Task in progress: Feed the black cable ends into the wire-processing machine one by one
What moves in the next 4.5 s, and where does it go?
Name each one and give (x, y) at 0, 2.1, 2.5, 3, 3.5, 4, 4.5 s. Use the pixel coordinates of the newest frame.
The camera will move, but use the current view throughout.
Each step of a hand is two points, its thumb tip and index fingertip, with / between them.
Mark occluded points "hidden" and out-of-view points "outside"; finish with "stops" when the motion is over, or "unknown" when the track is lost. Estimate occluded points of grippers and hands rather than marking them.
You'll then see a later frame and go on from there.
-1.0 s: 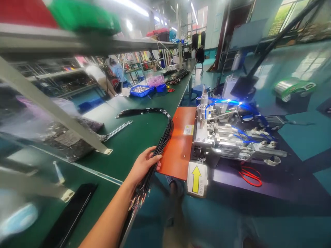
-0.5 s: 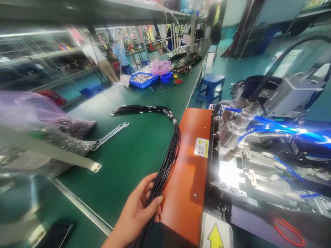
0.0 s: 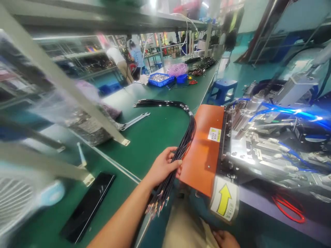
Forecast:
bundle of black cables: (188, 136) (181, 146) (181, 150) stops
red-handled scissors: (288, 208) hidden (192, 187) (191, 182) (191, 177) (188, 175) (191, 179)
left hand: (185, 160)/(180, 150) (181, 154)/(185, 155) stops

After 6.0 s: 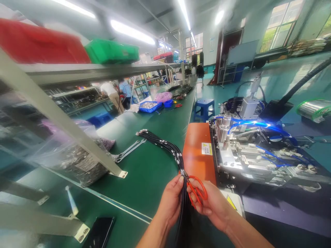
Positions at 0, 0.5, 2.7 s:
bundle of black cables: (182, 169) (182, 170) (195, 152)
red-handled scissors: (195, 189) (194, 188) outside
left hand: (185, 177)/(190, 177) (185, 177)/(189, 179) (181, 135)/(184, 138)
right hand: (190, 179)/(188, 191) (188, 177)/(187, 189) (191, 191)/(191, 190)

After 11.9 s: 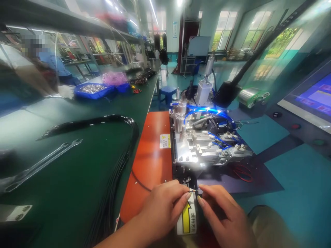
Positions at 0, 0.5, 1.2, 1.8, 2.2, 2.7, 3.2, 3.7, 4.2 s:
left hand: (188, 196)/(190, 201) (188, 195)/(191, 199) (187, 195)/(190, 201) (187, 193)/(187, 201) (187, 194)/(189, 200) (186, 194)/(191, 196) (186, 189)/(185, 197) (186, 193)/(188, 198) (186, 194)/(188, 198)
right hand: (203, 201)/(198, 189) (204, 209)/(199, 191) (203, 213)/(200, 191) (201, 214)/(199, 191) (201, 208)/(195, 193) (197, 195)/(196, 194) (192, 193)/(190, 192) (202, 191)/(198, 191) (194, 191)/(192, 193)

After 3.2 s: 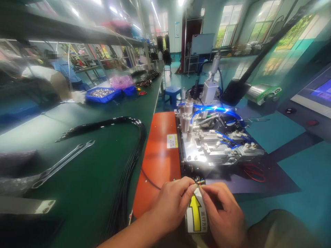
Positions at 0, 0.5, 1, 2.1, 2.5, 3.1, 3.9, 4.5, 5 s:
left hand: (195, 188)/(194, 196) (196, 191)/(198, 196) (196, 192)/(198, 196) (195, 190)/(198, 190) (195, 191)/(196, 196) (195, 193)/(200, 194) (193, 188)/(196, 193) stops
right hand: (201, 191)/(200, 190) (212, 190)/(208, 190) (204, 189)/(201, 192) (202, 185)/(198, 187) (201, 186)/(196, 185) (217, 186)/(214, 188) (199, 184)/(194, 182) (199, 188)/(197, 195) (211, 187)/(207, 191)

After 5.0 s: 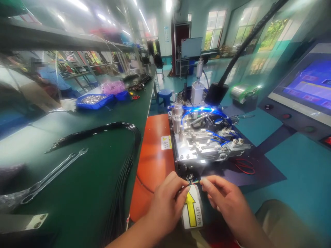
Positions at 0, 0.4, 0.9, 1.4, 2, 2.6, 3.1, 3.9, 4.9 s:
single black cable: (145, 185) (144, 186) (144, 185) (144, 186) (142, 179) stops
left hand: (187, 188)/(189, 191) (187, 189)/(189, 192) (187, 189)/(189, 192) (187, 188)/(189, 192) (181, 184)/(192, 181) (177, 182)/(188, 177) (178, 181)/(188, 177) (179, 181)/(188, 178) (177, 184)/(188, 178)
right hand: (203, 182)/(201, 188) (202, 178)/(198, 189) (200, 178)/(198, 190) (195, 178)/(203, 192) (195, 171)/(200, 184) (194, 172)/(198, 184) (194, 173)/(195, 184) (194, 172)/(197, 185) (199, 182)/(195, 176)

